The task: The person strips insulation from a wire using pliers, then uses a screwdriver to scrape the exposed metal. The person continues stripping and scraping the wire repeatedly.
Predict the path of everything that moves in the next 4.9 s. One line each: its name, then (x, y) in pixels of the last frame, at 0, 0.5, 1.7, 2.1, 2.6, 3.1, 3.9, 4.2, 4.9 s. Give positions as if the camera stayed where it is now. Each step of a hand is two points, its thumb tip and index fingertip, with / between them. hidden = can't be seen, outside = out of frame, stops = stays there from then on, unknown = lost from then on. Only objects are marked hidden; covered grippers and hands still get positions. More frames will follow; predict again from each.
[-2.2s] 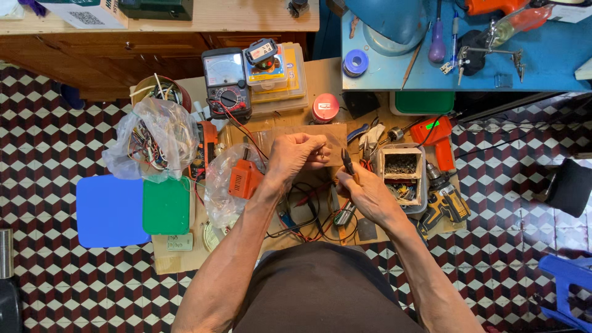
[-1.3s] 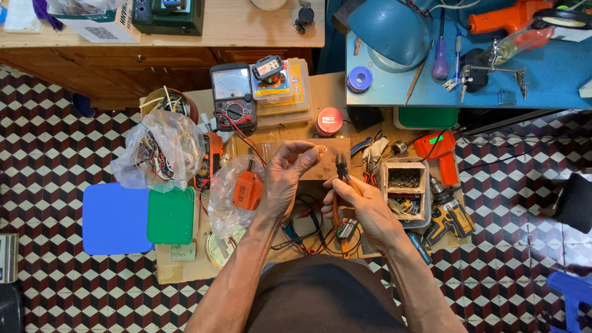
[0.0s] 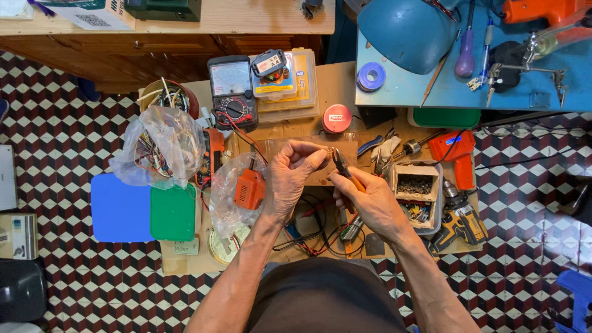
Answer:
small bent copper wire: (329, 151) (325, 146) (325, 150) (325, 150) (325, 151) (325, 155) (319, 166) stops
orange-handled pliers: (344, 171) (339, 170) (337, 171) (337, 172) (337, 172) (336, 176) (324, 189) (326, 190) (331, 200)
left hand: (319, 155)/(317, 151) (319, 152)/(313, 140) (321, 153)/(313, 134) (321, 154)/(313, 134) (323, 154)/(315, 130) (324, 157)/(321, 129) (320, 168)/(317, 159) (321, 168)/(318, 161) (316, 161)/(316, 158)
right hand: (336, 176)/(333, 190) (332, 176)/(330, 187) (331, 178)/(331, 195) (330, 178)/(330, 194) (330, 178)/(333, 195) (328, 180)/(336, 200) (314, 190)/(317, 206) (315, 190)/(319, 208) (328, 208)/(339, 224)

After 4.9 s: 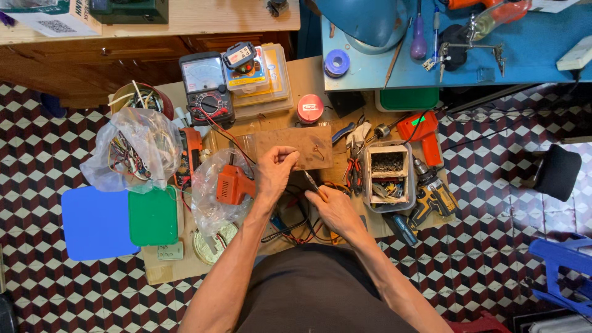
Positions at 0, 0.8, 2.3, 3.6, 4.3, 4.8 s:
small bent copper wire: (300, 157) (319, 156) (321, 132) (326, 128) (352, 143) (360, 152)
orange-handled pliers: (314, 185) (340, 180) stops
red-handled long-nose pliers: (354, 166) (354, 166) hidden (346, 145) (363, 154) (373, 159)
left hand: (297, 151)/(296, 149) (316, 160)/(314, 156) (311, 144)/(312, 137) (317, 135)/(316, 135) (342, 154)/(339, 150) (349, 160)/(345, 156)
right hand: (312, 194)/(323, 209) (354, 156)/(354, 156) (328, 156)/(346, 145) (339, 158)/(334, 144) (354, 157)/(360, 134) (360, 154)/(370, 132)

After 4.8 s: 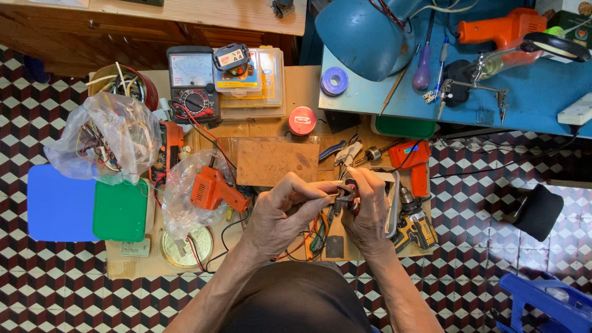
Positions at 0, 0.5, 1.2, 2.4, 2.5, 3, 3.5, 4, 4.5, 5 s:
small bent copper wire: (337, 196) (353, 181) (356, 188) (359, 197) (359, 197) (359, 197) (354, 194) (308, 171) (299, 162) (295, 162)
red-handled long-nose pliers: (352, 197) (358, 200) (362, 202) (364, 210) (364, 210) (364, 211) (360, 207) (337, 192) (332, 191) (322, 190)
left hand: (324, 203)/(320, 198) (347, 192)/(342, 184) (353, 200)/(344, 193) (353, 206)/(347, 200) (352, 207)/(347, 200) (352, 209)/(348, 201) (347, 204)/(344, 197) (299, 180)/(299, 171) (292, 172)/(293, 169) (291, 171)/(291, 168)
right hand: (340, 189)/(353, 171) (338, 200)/(337, 197) (334, 206)/(338, 197) (340, 197)/(347, 195) (341, 197)/(348, 196) (343, 200)/(348, 199) (341, 199)/(347, 195) (327, 204)/(324, 204) (322, 201)/(317, 208) (315, 201)/(313, 214)

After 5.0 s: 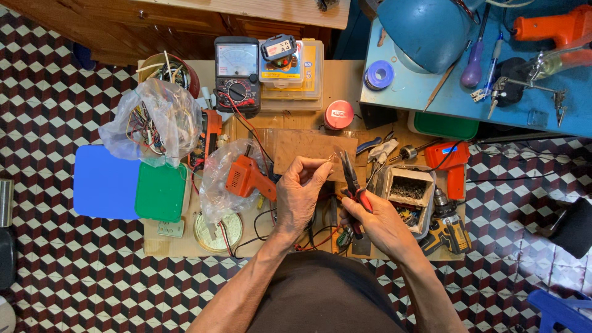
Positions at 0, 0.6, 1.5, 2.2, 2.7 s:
small bent copper wire: (331, 159) (329, 157) (334, 161) (348, 176) (344, 170)
red-handled long-nose pliers: (355, 190) (350, 191) (359, 187) (370, 200) (366, 198)
left hand: (327, 168)/(326, 165) (325, 167)/(324, 163) (332, 169)/(330, 164) (343, 190)/(348, 179) (339, 182)/(342, 171)
right hand: (347, 200)/(344, 213) (343, 205)/(345, 215) (362, 203)/(367, 173) (358, 199)/(374, 198) (353, 199)/(368, 189)

